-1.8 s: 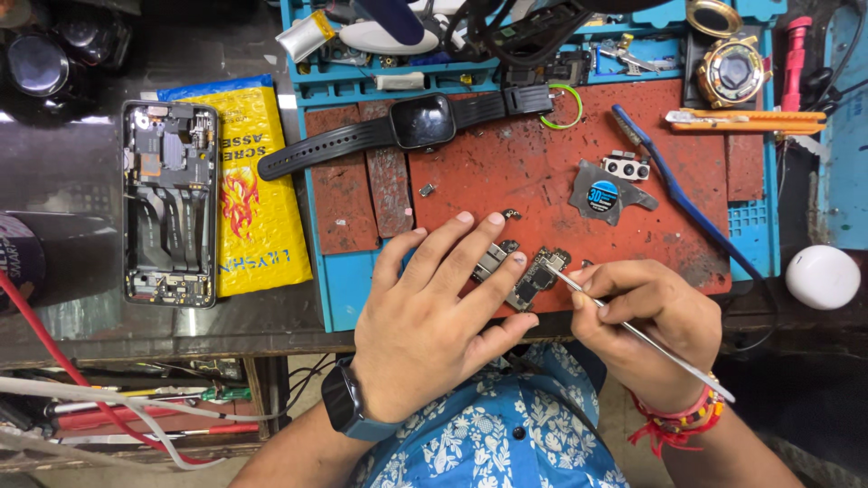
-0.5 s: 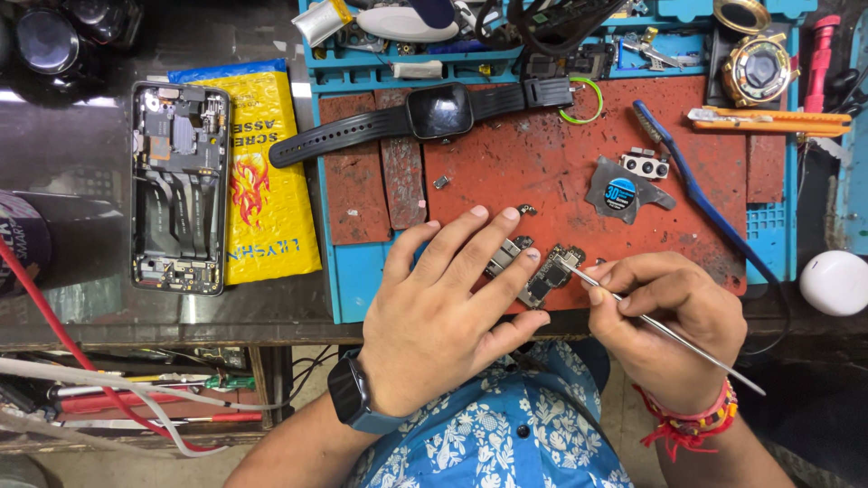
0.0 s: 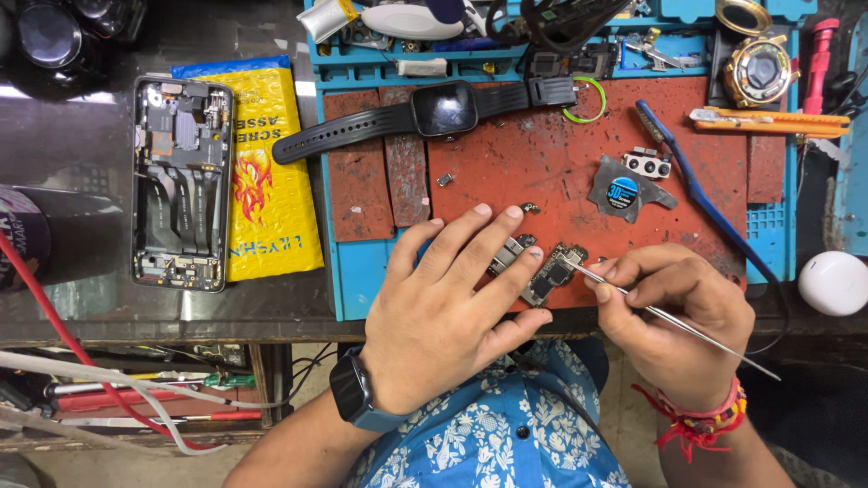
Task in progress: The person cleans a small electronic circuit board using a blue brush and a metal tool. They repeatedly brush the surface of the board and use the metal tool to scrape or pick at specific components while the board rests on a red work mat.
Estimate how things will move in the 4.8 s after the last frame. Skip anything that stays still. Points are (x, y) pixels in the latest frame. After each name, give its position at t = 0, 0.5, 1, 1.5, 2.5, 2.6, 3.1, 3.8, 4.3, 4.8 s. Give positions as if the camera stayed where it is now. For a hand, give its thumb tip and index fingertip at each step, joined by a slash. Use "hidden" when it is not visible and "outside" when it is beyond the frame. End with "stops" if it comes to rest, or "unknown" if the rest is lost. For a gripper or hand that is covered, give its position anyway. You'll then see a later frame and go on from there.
metal tweezers: (667, 319) (661, 321) (666, 318) (657, 322) (658, 324) (658, 324) (680, 328) (615, 287) (766, 294) (798, 302)
right hand: (603, 287)/(635, 300) (596, 285)/(630, 302) (600, 287)/(633, 296) (598, 283)/(631, 299) (594, 288)/(622, 296) (596, 288)/(624, 296) (622, 284)/(644, 290) (593, 290)/(562, 253) (708, 250)/(709, 241) (813, 286)/(750, 288)

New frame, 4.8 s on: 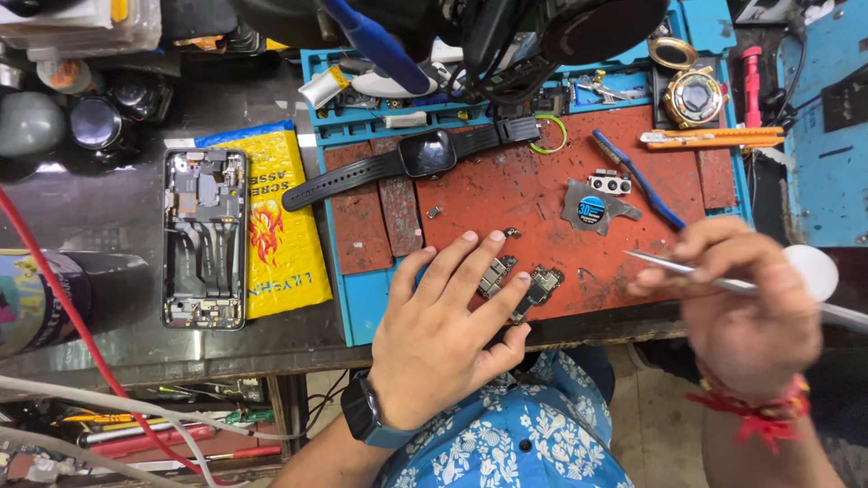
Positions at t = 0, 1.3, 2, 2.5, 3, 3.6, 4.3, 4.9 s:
metal tweezers: (739, 286) hidden (659, 223) stops
flat metal pry tool with blue sticker: (594, 209) (589, 204) (581, 273) (577, 271) (581, 275) (579, 274) (596, 273) (558, 299)
right hand: (752, 271)/(704, 279) (583, 225)/(588, 187) (576, 279)/(584, 246) (574, 275)/(588, 240) (572, 277)/(586, 245) (571, 275)/(588, 242) (589, 285)/(604, 257) (580, 302)/(568, 289)

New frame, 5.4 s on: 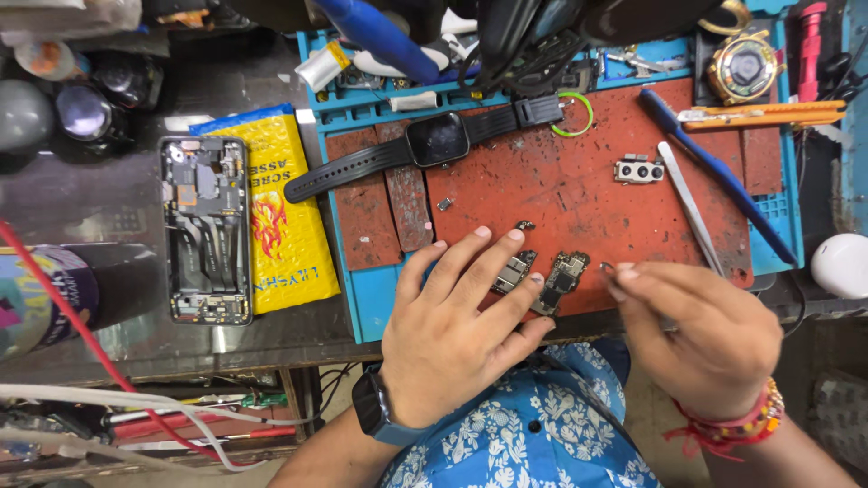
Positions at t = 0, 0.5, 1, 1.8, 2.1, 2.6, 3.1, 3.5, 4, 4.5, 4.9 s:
flat metal pry tool with blue sticker: (613, 274) (650, 231) stops
blue toothbrush: (722, 171) (722, 171) (722, 171) (719, 188) (726, 177) (667, 312) (599, 326) (606, 326) (610, 325) (621, 343) (592, 334)
small phone circuit board: (545, 281) (549, 299) (549, 299) (547, 290) (552, 287) (548, 287) (549, 288) (547, 296) stops
left hand: (542, 326)/(530, 283) (552, 342)/(524, 255) (551, 336)/(531, 249) (555, 333)/(528, 272) (547, 327)/(534, 287) (546, 326)/(533, 286) (545, 328)/(531, 285) (545, 328)/(530, 274) (543, 328)/(525, 276) (546, 328)/(533, 265) (545, 324)/(529, 264)
right hand: (619, 279)/(629, 264) (702, 266)/(753, 217) (711, 265)/(735, 241) (741, 235)/(762, 219) (741, 197)/(756, 185) (682, 340)/(673, 304) (640, 376)/(610, 330) (651, 375)/(617, 329) (647, 370)/(614, 321) (627, 379)/(627, 331) (601, 373)/(600, 322)

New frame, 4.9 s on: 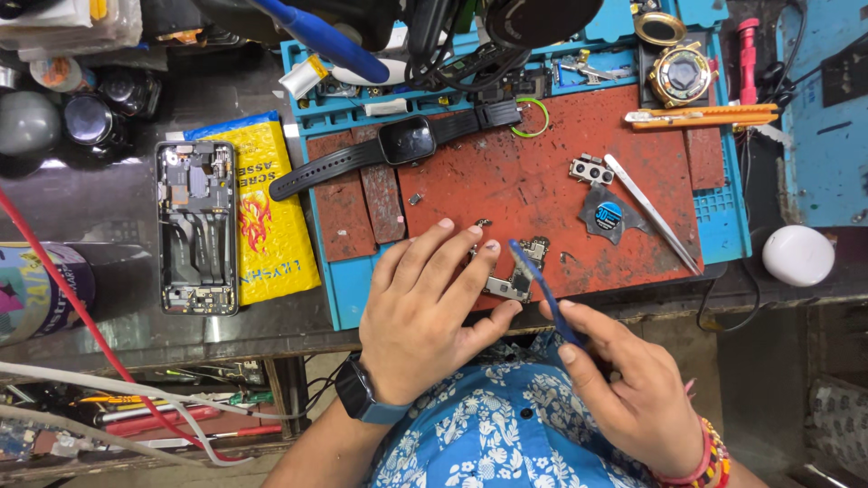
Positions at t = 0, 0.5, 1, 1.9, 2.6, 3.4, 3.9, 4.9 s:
blue toothbrush: (557, 314) (554, 299) (568, 300) (576, 291) (569, 285) (588, 295) (590, 291) (594, 297)
small phone circuit board: (510, 275) (513, 279) (516, 278) (529, 272) stops
left hand: (511, 305)/(491, 246) (514, 311)/(488, 257) (516, 310)/(486, 247) (513, 315)/(498, 279) (510, 315)/(496, 278) (510, 316)/(495, 279) (510, 316)/(495, 281) (503, 313)/(500, 290)
right hand: (570, 353)/(568, 305) (565, 340)/(565, 290) (572, 334)/(577, 288) (585, 323)/(579, 282) (588, 331)/(575, 287) (605, 337)/(590, 292) (609, 337)/(595, 290) (603, 335)/(607, 291)

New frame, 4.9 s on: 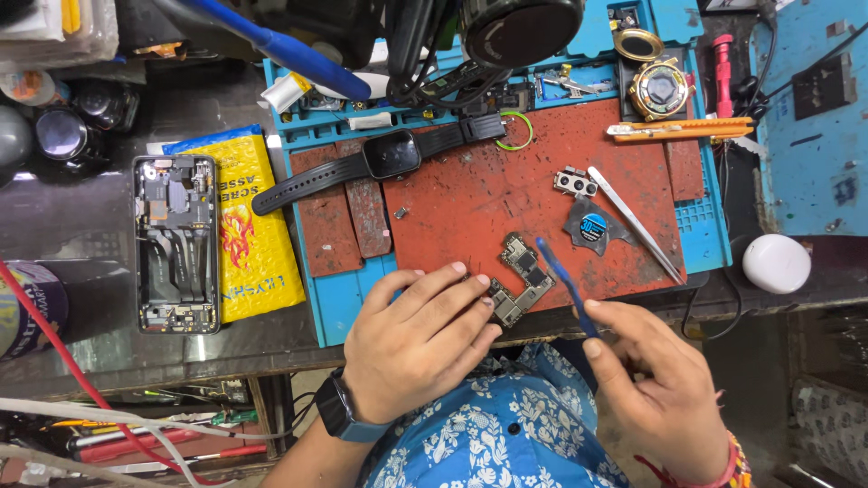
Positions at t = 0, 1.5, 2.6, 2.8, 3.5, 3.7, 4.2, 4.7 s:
blue toothbrush: (580, 309) (535, 326) (578, 294) (559, 292) (544, 298) (537, 296) (539, 288) (539, 287)
small phone circuit board: (517, 283) (513, 274) (521, 260) stops
left hand: (490, 327)/(486, 305) (509, 323)/(479, 243) (501, 319)/(487, 263) stops
right hand: (590, 347)/(593, 303) (548, 361)/(545, 322) (571, 330)/(580, 278) (569, 342)/(564, 289) (558, 346)/(540, 290) (555, 348)/(536, 290) (550, 340)/(536, 286) (551, 337)/(538, 286)

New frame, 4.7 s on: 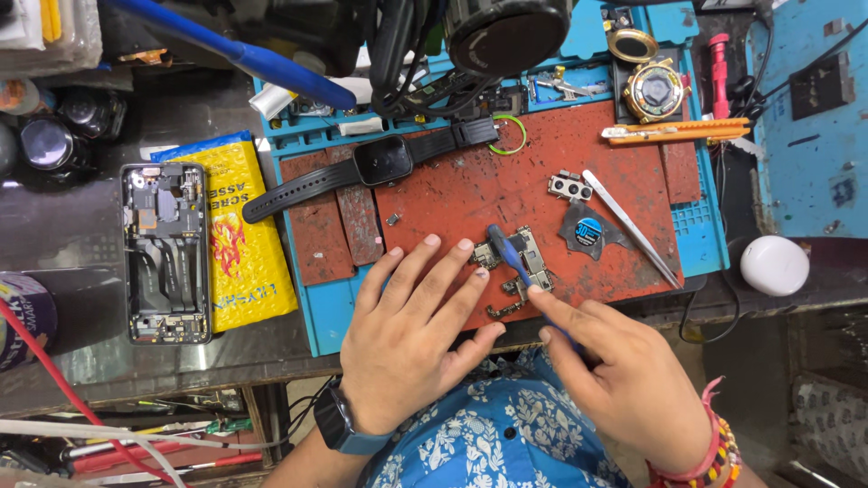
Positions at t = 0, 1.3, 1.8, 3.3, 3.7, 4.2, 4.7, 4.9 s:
blue toothbrush: (536, 293) (543, 312) (546, 308) (539, 294) (538, 296) (541, 303) stops
right hand: (549, 343)/(534, 292) (558, 362)/(539, 304) (564, 357)/(544, 300) (558, 345)/(541, 292) (555, 346)/(539, 294) stops

